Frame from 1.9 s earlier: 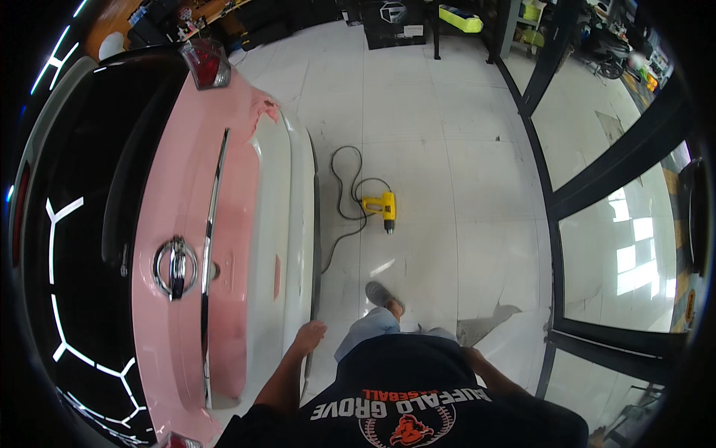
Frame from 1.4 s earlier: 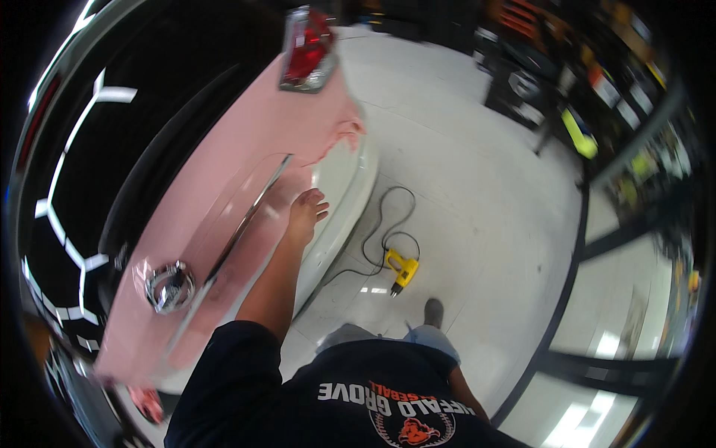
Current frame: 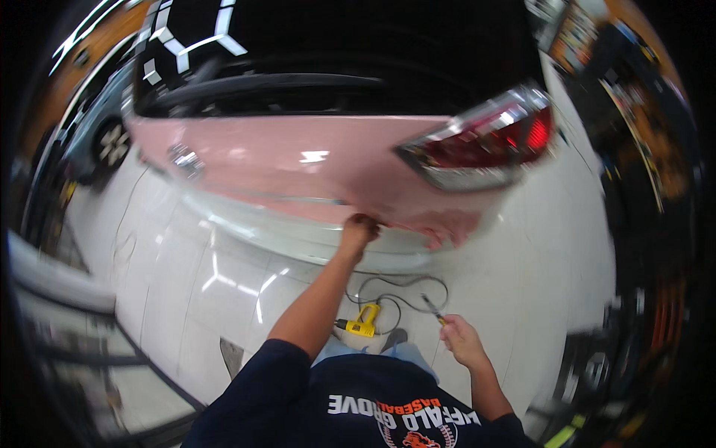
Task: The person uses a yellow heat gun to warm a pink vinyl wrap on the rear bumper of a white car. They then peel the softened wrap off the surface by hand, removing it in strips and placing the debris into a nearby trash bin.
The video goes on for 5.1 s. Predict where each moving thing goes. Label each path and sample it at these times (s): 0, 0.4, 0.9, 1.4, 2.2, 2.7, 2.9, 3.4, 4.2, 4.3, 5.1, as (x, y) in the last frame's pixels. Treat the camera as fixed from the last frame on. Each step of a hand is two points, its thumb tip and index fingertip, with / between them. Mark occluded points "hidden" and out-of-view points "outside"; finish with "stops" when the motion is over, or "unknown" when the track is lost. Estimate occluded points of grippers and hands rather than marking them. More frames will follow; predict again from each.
utility knife: (434, 310) (398, 227) (242, 148) (223, 162) (370, 179) (412, 202) (412, 212) (421, 231) (426, 249) (428, 250) hidden
long pink vinyl strip: (375, 215) (375, 215) (375, 215) (375, 215) (375, 215) (393, 224) (390, 223) (394, 228) (389, 232) (392, 231) (400, 224)
left hand: (371, 219)/(375, 218) (348, 255)/(349, 253) (275, 347)/(277, 348) (281, 327)/(283, 329) (315, 307)/(317, 306) (393, 218)/(398, 220) (389, 221)/(396, 220) (396, 228)/(402, 225) (403, 231)/(406, 227) (401, 233)/(405, 229) (386, 218)/(392, 214)
right hand: (446, 329)/(442, 322) (413, 241)/(413, 235) (256, 163)/(256, 152) (245, 175)/(230, 159) (403, 198)/(380, 175) (430, 226)/(421, 204) (423, 231)/(419, 213) (427, 246)/(427, 233) (428, 264)/(433, 256) (433, 271)/(437, 264) (457, 407)/(455, 402)

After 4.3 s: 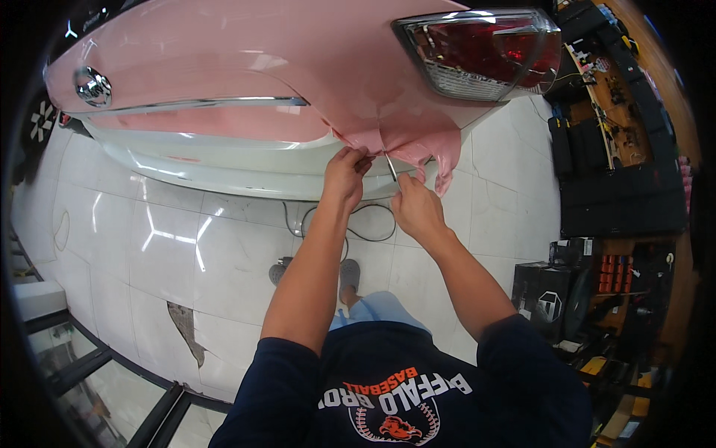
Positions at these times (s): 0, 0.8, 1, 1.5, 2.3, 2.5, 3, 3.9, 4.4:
long pink vinyl strip: (361, 140) (359, 132) (359, 132) (361, 127) (354, 147) (348, 144) (336, 145) (310, 149) (308, 154)
left hand: (361, 149)/(365, 146) (344, 131)/(351, 126) (341, 133)/(347, 129) (356, 138)/(362, 143) (317, 128)/(339, 141) (330, 129)/(347, 135) (325, 120)/(339, 121) (307, 112)/(320, 109) (289, 138)/(304, 127)
right hand: (400, 195)/(404, 187) (429, 345)/(424, 339) (422, 334)/(419, 327) (413, 319)/(418, 315) (363, 159)/(357, 170) (353, 128)/(346, 140) (355, 157)/(361, 170) (345, 158)/(342, 165) (358, 169)/(356, 188)

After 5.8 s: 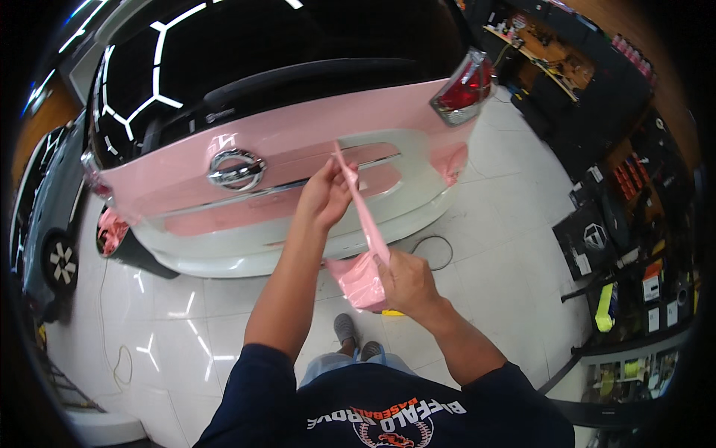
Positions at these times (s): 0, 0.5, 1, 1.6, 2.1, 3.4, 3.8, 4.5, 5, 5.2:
long pink vinyl strip: (367, 252) (265, 345) (243, 339) (299, 234) (251, 236) (246, 317) (225, 332) hidden hidden hidden
left hand: (330, 161)/(344, 159) (238, 266)/(248, 259) (260, 212)/(276, 211) (256, 226)/(262, 218) (269, 268)/(276, 253) (241, 318)/(241, 316) (214, 329)/(214, 331) (164, 288)/(164, 284) (232, 301)/(233, 299) (267, 292)/(268, 291)
right hand: (380, 265)/(384, 259) (289, 381)/(288, 373) (253, 385)/(251, 375) (327, 230)/(327, 218) (264, 204)/(273, 213) (251, 305)/(258, 310) (291, 311)/(297, 302) (274, 327)/(282, 327) (351, 320)/(356, 321) (385, 305)/(381, 309)

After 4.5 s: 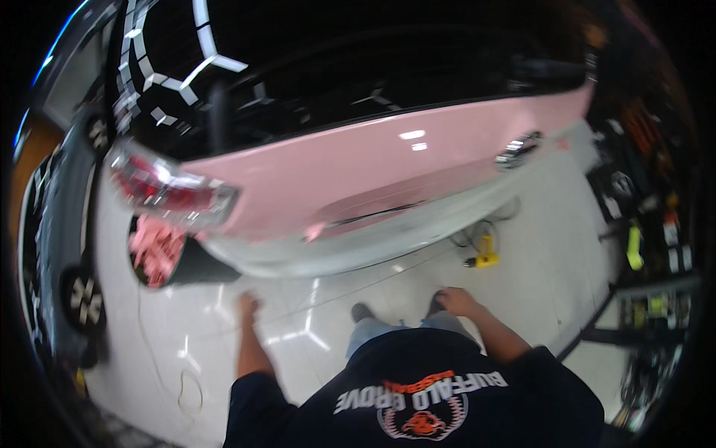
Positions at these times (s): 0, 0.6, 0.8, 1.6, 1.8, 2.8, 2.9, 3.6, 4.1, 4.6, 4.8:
wide crumpled pink vinyl piece: (562, 144) (562, 144) (562, 144) (560, 133) (556, 133) (576, 134) (573, 135) (578, 133) (580, 130) (599, 174) (597, 240)
left hand: (258, 300)/(256, 296) (367, 290)/(366, 287) (416, 269)/(411, 268) (549, 136)/(545, 141) (541, 131)/(538, 132) (569, 142)/(569, 151) (567, 141)/(569, 151) (557, 126)/(554, 125) (569, 127)/(563, 122) (598, 189)/(582, 181) (588, 238)/(580, 240)
right hand: (442, 302)/(444, 300) (504, 274)/(503, 275) (528, 254)/(522, 258) (558, 126)/(553, 129) (545, 122)/(540, 128) (559, 115)/(553, 123) (554, 116)/(547, 122) (567, 115)/(561, 120) (568, 120)/(563, 123) (588, 173)/(583, 179) (583, 232)/(575, 235)

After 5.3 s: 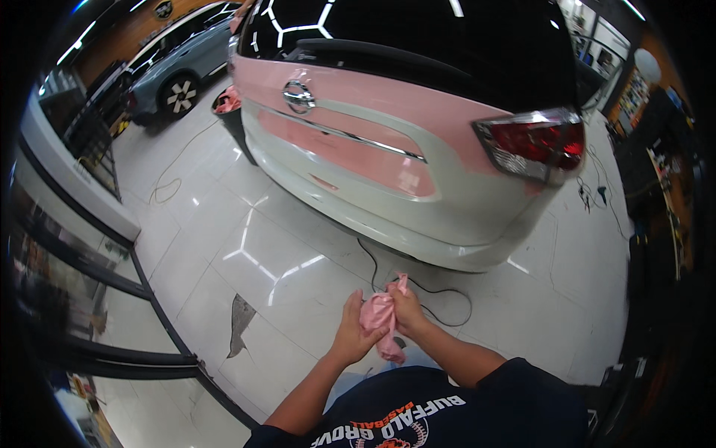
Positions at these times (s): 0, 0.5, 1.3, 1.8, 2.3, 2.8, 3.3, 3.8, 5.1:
wide crumpled pink vinyl piece: (384, 318) (273, 286) (206, 178) (221, 92) hidden hidden hidden hidden hidden
left hand: (382, 326)/(357, 291) (259, 282)/(260, 270) (200, 169)/(203, 174) (206, 90)/(210, 87) (245, 135)/(246, 137) (259, 172)/(262, 173) unknown
right hand: (385, 290)/(378, 289) (265, 275)/(272, 273) (244, 151)/(246, 157) (256, 144)/(257, 146) (296, 173)/(299, 176) (405, 211)/(410, 212) (450, 199)/(455, 199) (440, 197)/(446, 198) (438, 191)/(447, 196)

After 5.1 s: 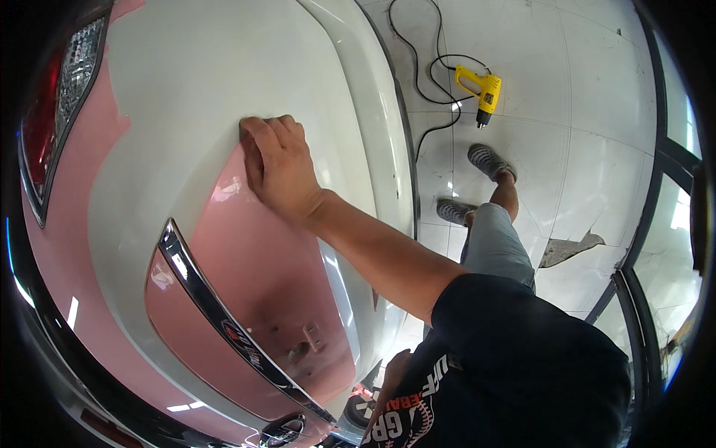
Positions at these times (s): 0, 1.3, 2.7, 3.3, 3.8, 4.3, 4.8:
right hand: (257, 143)/(247, 123) (264, 136)/(257, 117) (266, 139)/(257, 124) (271, 139)/(263, 119) (280, 132)/(273, 123) (337, 95)/(337, 90) (351, 0)/(352, 2)

